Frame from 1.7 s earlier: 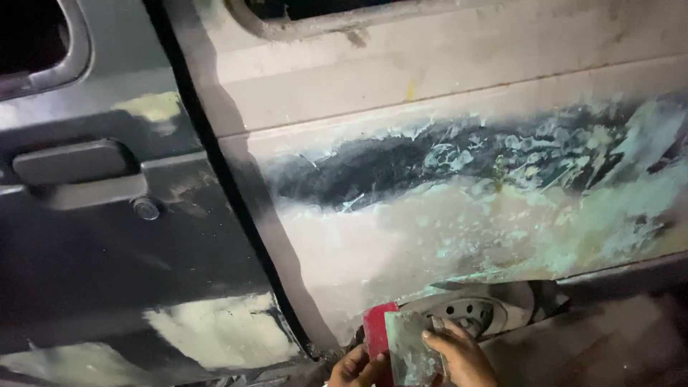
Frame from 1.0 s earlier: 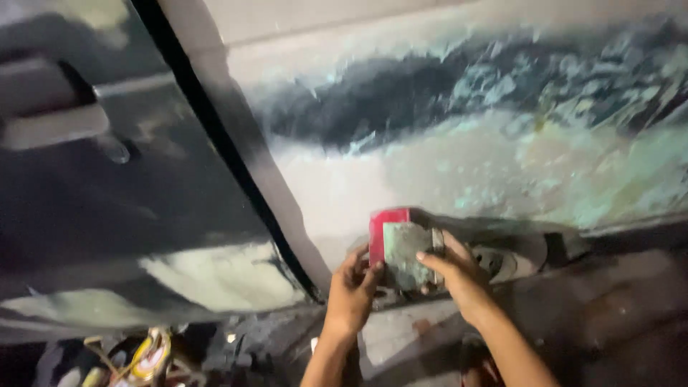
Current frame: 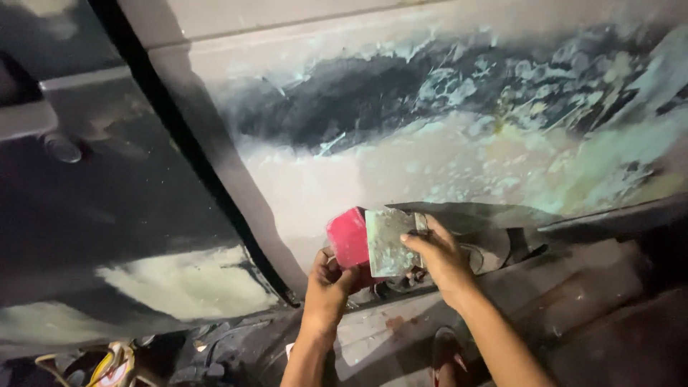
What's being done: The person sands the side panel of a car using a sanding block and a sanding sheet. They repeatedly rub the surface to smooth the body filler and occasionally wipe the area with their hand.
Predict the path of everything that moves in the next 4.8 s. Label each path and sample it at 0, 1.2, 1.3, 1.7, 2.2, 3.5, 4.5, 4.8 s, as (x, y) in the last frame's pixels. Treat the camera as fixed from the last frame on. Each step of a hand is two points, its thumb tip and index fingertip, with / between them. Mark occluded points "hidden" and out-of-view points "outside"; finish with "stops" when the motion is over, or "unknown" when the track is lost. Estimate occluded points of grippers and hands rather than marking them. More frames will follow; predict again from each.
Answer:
red plastic spreader: (348, 238) (333, 260) (328, 262) (341, 270) (356, 277) (324, 264) hidden hidden
gray-green metal putty scraper: (392, 242) (409, 272) (391, 277) (410, 263) (404, 263) (397, 265) (356, 122) (354, 169)
left hand: (357, 268)/(352, 247) (331, 277)/(319, 270) (331, 273)/(325, 271) (331, 292)/(336, 287) (350, 277)/(354, 272) (311, 267)/(312, 264) (365, 294)/(375, 291) (345, 309)/(371, 287)
right hand: (404, 237)/(422, 214) (404, 277)/(401, 266) (405, 279)/(404, 262) (429, 261)/(426, 263) (415, 268)/(416, 248) (404, 276)/(399, 264) (386, 156)/(335, 123) (378, 201)/(327, 174)

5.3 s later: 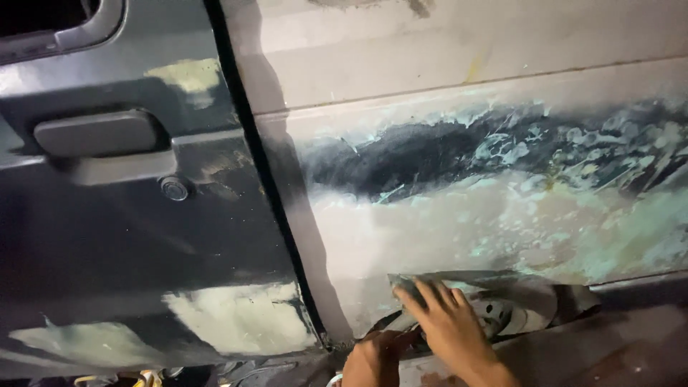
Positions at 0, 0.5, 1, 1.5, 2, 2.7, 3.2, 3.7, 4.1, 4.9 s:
red plastic spreader: hidden hidden hidden (381, 310) (425, 334) (395, 312) (392, 305) (399, 299) (415, 319) (413, 321)
gray-green metal putty scraper: (406, 290) (436, 120) (397, 234) (434, 336) (462, 352) (451, 320) (459, 316) (454, 323) (462, 322) (467, 323)
left hand: (401, 353)/(421, 336) (389, 353)/(408, 333) (388, 338)/(394, 329) (384, 322)/(388, 306) (425, 348)/(435, 344) (385, 317)/(384, 312) (391, 319)/(377, 306) (389, 317)/(394, 298) (415, 329)/(416, 313) (401, 328)/(401, 299)
right hand: (434, 312)/(398, 287) (463, 144)/(434, 111) (412, 263)/(374, 241) (444, 320)/(445, 322) (461, 314)/(447, 314) (476, 311)/(477, 306) (470, 315)/(483, 309) (463, 321)/(470, 301) (468, 319)/(476, 298) (475, 318)/(480, 296)

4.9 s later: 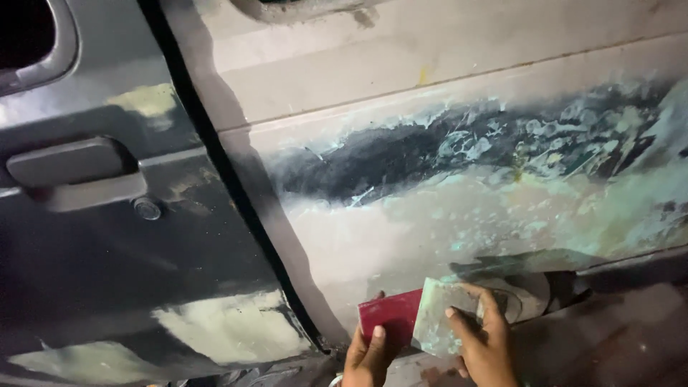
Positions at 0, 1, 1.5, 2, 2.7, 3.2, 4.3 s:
red plastic spreader: (391, 318) (397, 329) (397, 334) (421, 362) (434, 368) (419, 349) (388, 336)
gray-green metal putty scraper: (443, 317) (456, 317) (431, 325) (439, 316) (446, 308) (444, 313) (438, 342)
left hand: (379, 326)/(381, 297) (379, 331)/(391, 317) (409, 344)/(418, 330) (411, 354)/(417, 341) (423, 366)/(426, 346) (418, 349)/(403, 313) (388, 337)/(402, 324)
right hand: (450, 311)/(455, 290) (462, 311)/(466, 289) (436, 317)/(436, 295) (447, 308)/(450, 287) (454, 305)/(463, 281) (457, 306)/(467, 286) (443, 317)/(443, 304)

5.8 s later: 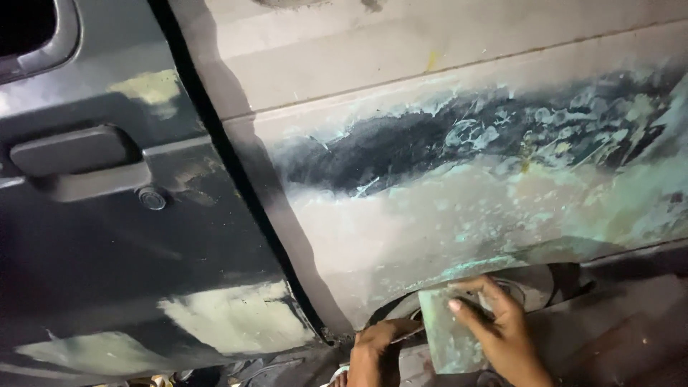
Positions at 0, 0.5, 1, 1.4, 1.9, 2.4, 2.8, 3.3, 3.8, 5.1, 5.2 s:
red plastic spreader: (404, 336) (409, 338) (411, 336) (406, 339) (407, 340) (410, 342) (411, 345) (413, 349) hidden (370, 320) (369, 320)
gray-green metal putty scraper: (451, 331) (452, 331) (462, 329) (443, 339) (437, 345) (446, 336) (434, 348) (465, 316) (440, 323) (440, 301) (440, 298)
left hand: (420, 359)/(423, 322) (405, 331)/(398, 340) (409, 338)/(429, 324) (416, 330)/(403, 336) (417, 331)/(408, 331) (400, 356)/(427, 324) (406, 347)/(424, 334) (421, 349)/(400, 339) (436, 366)/(423, 350) (370, 322)/(360, 318) (370, 322)/(362, 318)
right hand: (454, 304)/(454, 295) (455, 303)/(453, 295) (466, 300)/(467, 296) (446, 313)/(445, 303) (440, 316)/(438, 308) (449, 310)/(446, 300) (434, 320)/(433, 313) (476, 294)/(478, 284) (447, 302)/(449, 293) (456, 305)/(463, 278) (456, 308)/(467, 276)

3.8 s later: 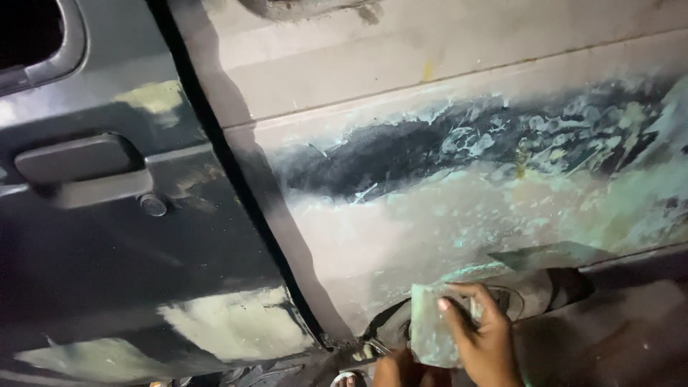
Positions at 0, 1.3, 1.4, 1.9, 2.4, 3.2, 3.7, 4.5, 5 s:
red plastic spreader: hidden (369, 323) (368, 323) (382, 321) (385, 323) (370, 319) (371, 312) (393, 328) (396, 323)
gray-green metal putty scraper: (437, 325) (438, 304) (438, 301) (438, 297) (425, 304) (416, 362) (431, 303) (444, 299) (446, 323)
left hand: (435, 368)/(422, 352) (369, 324)/(359, 321) (369, 325)/(361, 321) (370, 318)/(370, 314) (374, 318)/(372, 320) (361, 317)/(351, 346) (367, 317)/(351, 299) (399, 326)/(392, 345) (387, 341)/(403, 312)
right hand: (445, 304)/(447, 295) (454, 308)/(461, 281) (454, 310)/(465, 279) (440, 313)/(444, 292) (437, 320)/(438, 303) (431, 368)/(416, 351) (447, 308)/(448, 305) (460, 308)/(467, 280) (465, 290)/(480, 289)

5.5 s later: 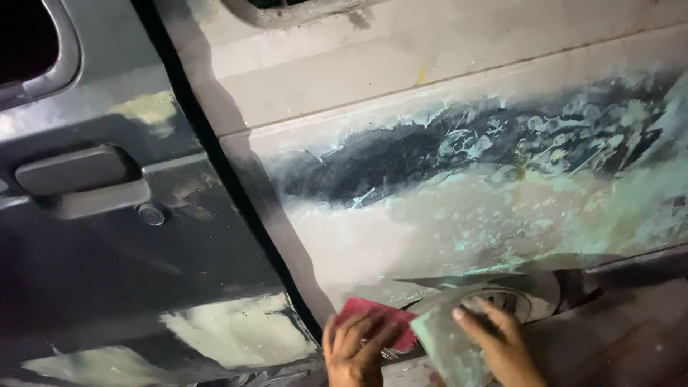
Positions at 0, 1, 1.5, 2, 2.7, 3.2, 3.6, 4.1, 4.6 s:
red plastic spreader: (376, 321) (392, 335) (376, 333) (393, 340) (392, 336) (378, 335) (347, 321) (379, 335) (387, 343)
gray-green metal putty scraper: (451, 346) (452, 361) (458, 337) (434, 310) (433, 309) (420, 337) (440, 334) (432, 328) (452, 322)
left hand: (401, 343)/(397, 323) (389, 341)/(405, 347) (368, 328)/(362, 323) (378, 327)/(376, 341) (377, 327)/(373, 334) (365, 330)/(359, 342) (337, 327)/(324, 326) (372, 332)/(363, 318) (372, 331)/(377, 312)
right hand: (459, 312)/(467, 298) (457, 334)/(464, 313) (475, 322)/(479, 296) (452, 325)/(459, 301) (449, 325)/(453, 308) (434, 352)/(427, 334) (454, 334)/(450, 309) (447, 338)/(441, 312) (465, 344)/(453, 313)

